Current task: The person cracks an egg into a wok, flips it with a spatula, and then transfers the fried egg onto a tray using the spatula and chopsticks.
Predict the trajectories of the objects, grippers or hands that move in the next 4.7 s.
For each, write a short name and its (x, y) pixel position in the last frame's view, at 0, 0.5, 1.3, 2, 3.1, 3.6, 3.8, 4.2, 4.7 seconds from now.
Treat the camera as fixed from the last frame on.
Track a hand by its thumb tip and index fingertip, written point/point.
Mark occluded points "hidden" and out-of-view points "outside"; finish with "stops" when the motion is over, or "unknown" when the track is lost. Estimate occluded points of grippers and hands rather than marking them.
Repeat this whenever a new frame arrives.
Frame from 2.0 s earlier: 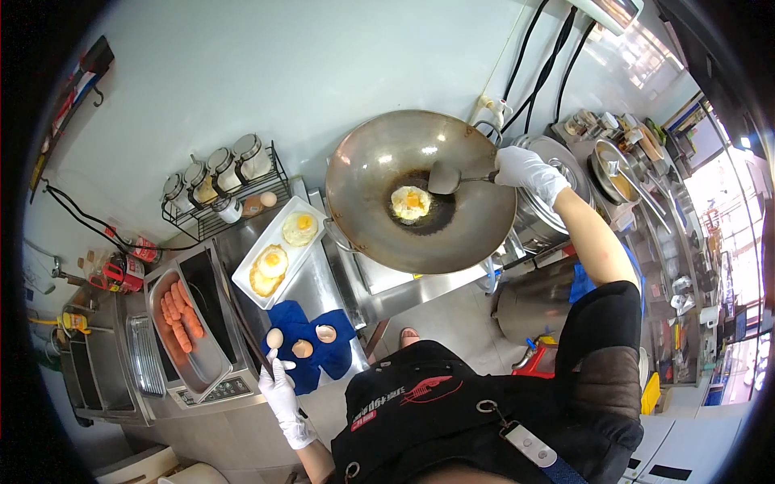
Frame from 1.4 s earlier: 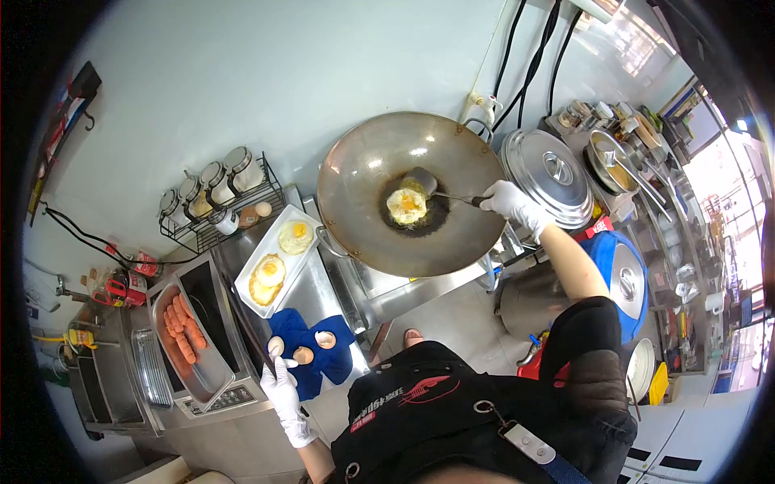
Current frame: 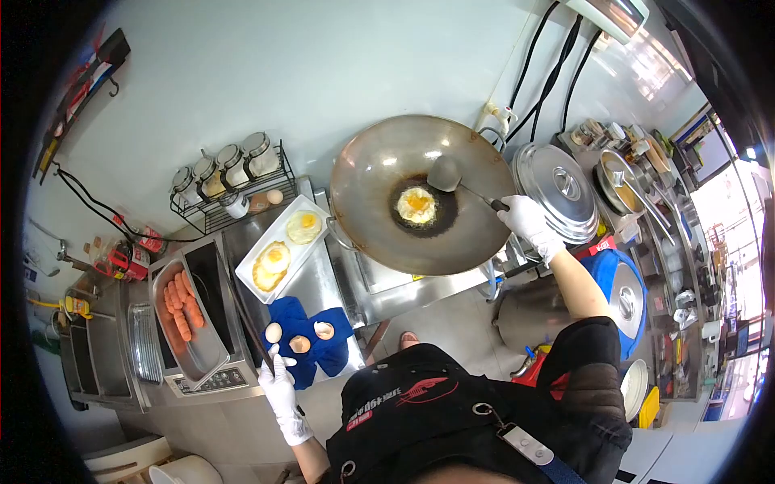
metal spatula with wooden handle: (471, 191) (448, 201) (448, 192) (420, 173) (476, 198) (467, 224) (464, 218) (456, 187) (478, 172)
long dark chopsticks: (254, 335) (251, 338) (254, 337) (271, 428) (238, 336) (235, 332) (235, 335) (235, 345) (247, 335)
left hand: (277, 356)/(278, 347) (274, 358)/(275, 349) (278, 358)/(279, 349) (294, 443)/(291, 433) (264, 364)/(267, 353) (258, 360)/(261, 350) (258, 363)/(260, 352) (266, 372)/(266, 362) (271, 360)/(274, 351)
right hand: (501, 214)/(504, 208) (478, 220)/(481, 216) (487, 224)/(488, 209) (446, 176)/(448, 160) (536, 237)/(535, 226) (524, 255)/(518, 235) (518, 246)/(512, 228) (513, 212)/(504, 194) (531, 198)/(531, 185)

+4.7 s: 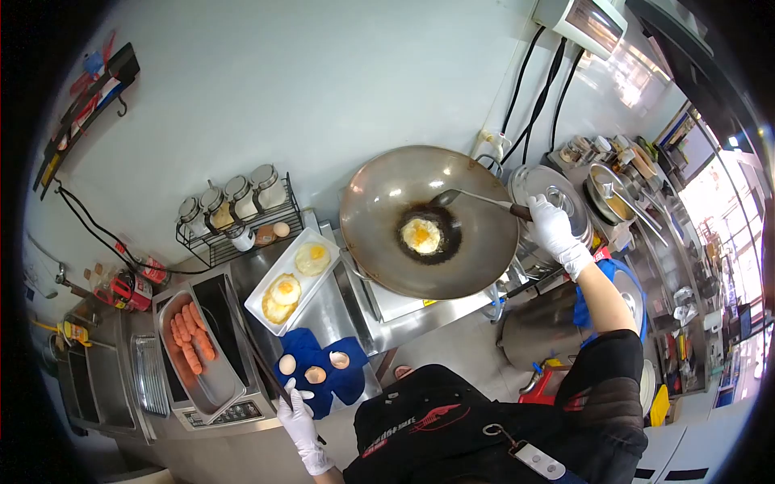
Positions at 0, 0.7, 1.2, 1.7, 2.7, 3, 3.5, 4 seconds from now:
metal spatula with wooden handle: (482, 198) (482, 231) (442, 229) (450, 234) (441, 226) (444, 227) (459, 228) (461, 228)
long dark chopsticks: (266, 367) (258, 373) (252, 375) (267, 400) (261, 393) (259, 398) (272, 401) (265, 398)
left hand: (293, 391)/(294, 381) (280, 389)/(282, 379) (276, 396)/(279, 386) (289, 414)/(289, 405) stops
right hand: (533, 219)/(532, 207) (506, 241)/(508, 241) (471, 248)/(467, 244) (491, 255)/(490, 241) (469, 246)/(467, 240) (479, 249)/(476, 240) (493, 251)/(486, 239) (492, 244)/(490, 236)

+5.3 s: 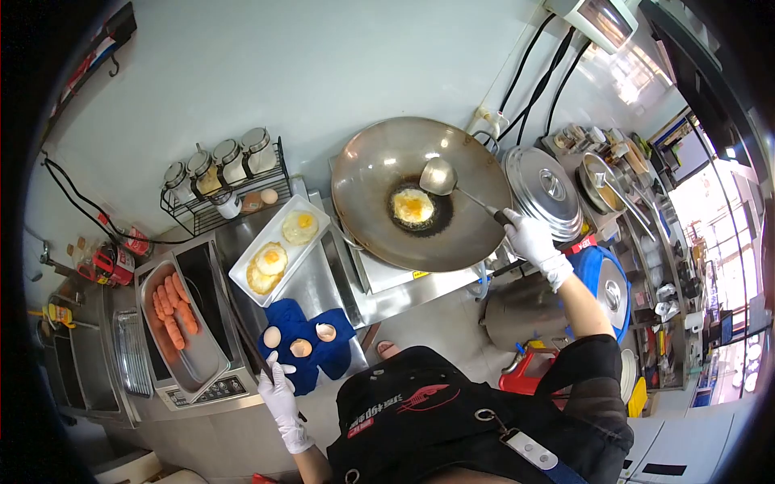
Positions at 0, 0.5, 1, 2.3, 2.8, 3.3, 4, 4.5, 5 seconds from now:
metal spatula with wooden handle: (470, 196) (482, 221) (459, 204) (476, 215) (456, 183) (480, 193) (489, 225) (483, 226) (470, 221)
long dark chopsticks: (256, 351) (252, 353) (248, 354) (253, 346) (248, 346) (262, 331) (268, 317) (267, 317) (261, 325)
left hand: (274, 364)/(276, 353) (272, 367)/(273, 356) (268, 371)/(270, 362) (273, 358)/(275, 348) (269, 364)/(272, 354) (281, 350)/(284, 340) (289, 342)/(289, 330) (287, 341)/(289, 331) (280, 347)/(282, 338)
right hand: (510, 229)/(507, 214) (516, 204)/(523, 207) (490, 192)/(498, 196) (506, 196)/(510, 203) (485, 177)/(484, 175) (514, 188)/(513, 183) (531, 220)/(531, 222) (521, 217)/(528, 220) (505, 214)/(514, 216)

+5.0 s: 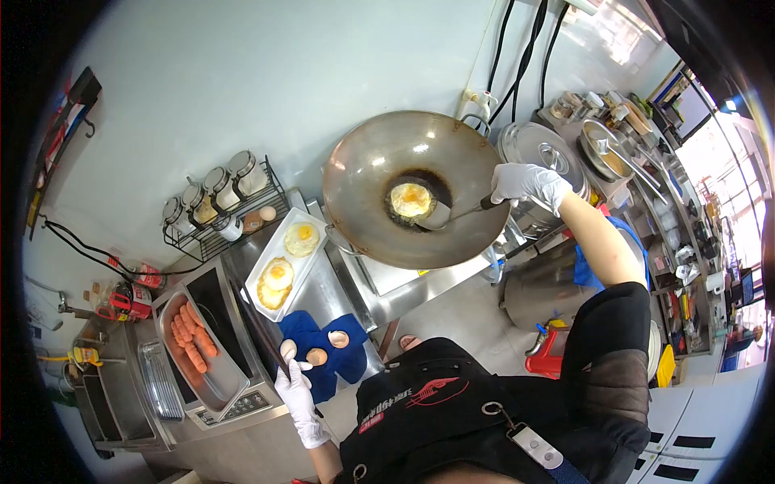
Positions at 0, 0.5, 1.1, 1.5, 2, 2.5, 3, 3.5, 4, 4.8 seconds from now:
metal spatula with wooden handle: (463, 213) (442, 210) (431, 163) (440, 143) (480, 165) (474, 194) (483, 201) (471, 198) (435, 182) (429, 193)
long dark chopsticks: (271, 342) (264, 352) (255, 364) (264, 364) (274, 341) (264, 356) (267, 349) (268, 360) (273, 361) (287, 304)
fried egg with broken yolk: (411, 200) (402, 191) (394, 178) (409, 200) stops
right hand: (499, 201)/(509, 202) (479, 219)/(485, 218) (455, 143)/(465, 141) (465, 122)/(477, 114) (537, 193)/(541, 180) (520, 251)/(523, 228) (522, 265)/(531, 243) (514, 258)/(519, 237) (480, 229)/(476, 204) (372, 350)/(366, 307)

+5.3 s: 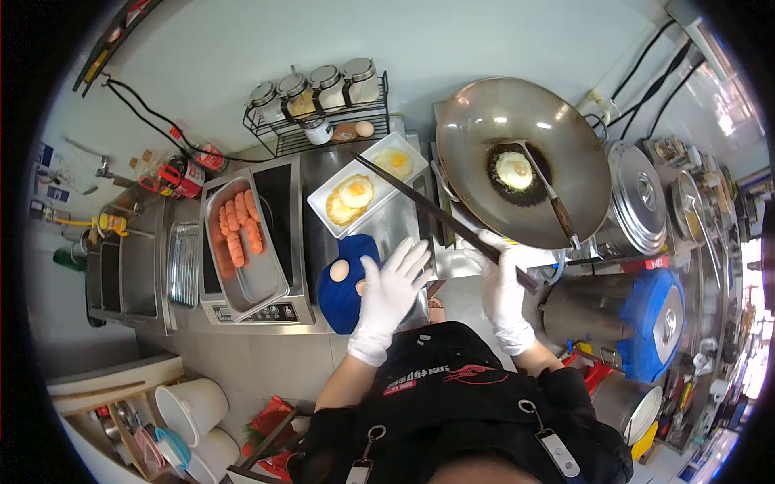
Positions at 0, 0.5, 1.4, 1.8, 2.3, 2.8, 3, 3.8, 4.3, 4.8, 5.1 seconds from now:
long dark chopsticks: (446, 220) (456, 220) (424, 209) (424, 208) (421, 220) (418, 207) (423, 204) (413, 213) (397, 222) (402, 215) (378, 212)
fried egg with round orange yolk: (356, 191) (356, 191) (356, 191) (355, 191) (344, 200) (344, 201) (344, 201) (344, 201) (336, 204) stops
left hand: (367, 257)/(411, 243) (366, 314)/(335, 301) (331, 225)/(333, 225) stops
right hand: (503, 250)/(482, 240) (488, 242)/(482, 233) (449, 219)/(444, 215) (452, 216)/(447, 213) (457, 221)/(450, 220) (434, 221)/(433, 210) (435, 217)/(435, 206) (431, 224)/(430, 213) (413, 232)/(412, 223) (412, 233)/(414, 221) (386, 243)/(383, 225)

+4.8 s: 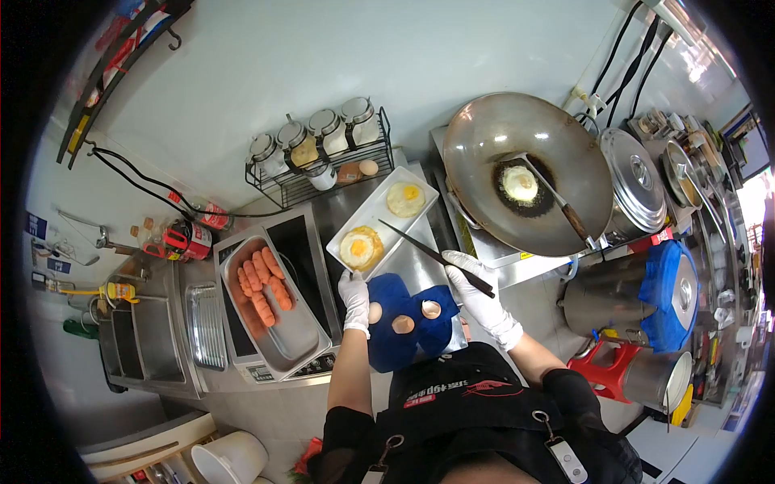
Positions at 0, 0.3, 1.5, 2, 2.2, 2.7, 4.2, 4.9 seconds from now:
metal spatula with wooden handle: (544, 181) (544, 181) (544, 181) (544, 181) (544, 181) (547, 183) (584, 218) (546, 178)
long dark chopsticks: (436, 255) (411, 256) (431, 277) (423, 320) (403, 326) (407, 333) (392, 325) (383, 330)
left hand: (353, 269)/(351, 265) (354, 270)/(353, 266) (372, 281)/(380, 280) (409, 296)/(420, 302) (390, 300)/(403, 307) (395, 312)/(404, 319) (378, 302)/(390, 307) (370, 312)/(380, 317)
right hand: (449, 271)/(448, 259) (424, 284)/(419, 267) (445, 320)/(441, 300) (489, 324)/(484, 305) (564, 248)/(577, 225) (585, 218)/(587, 214) (627, 255)/(621, 236) (581, 216)/(577, 194)

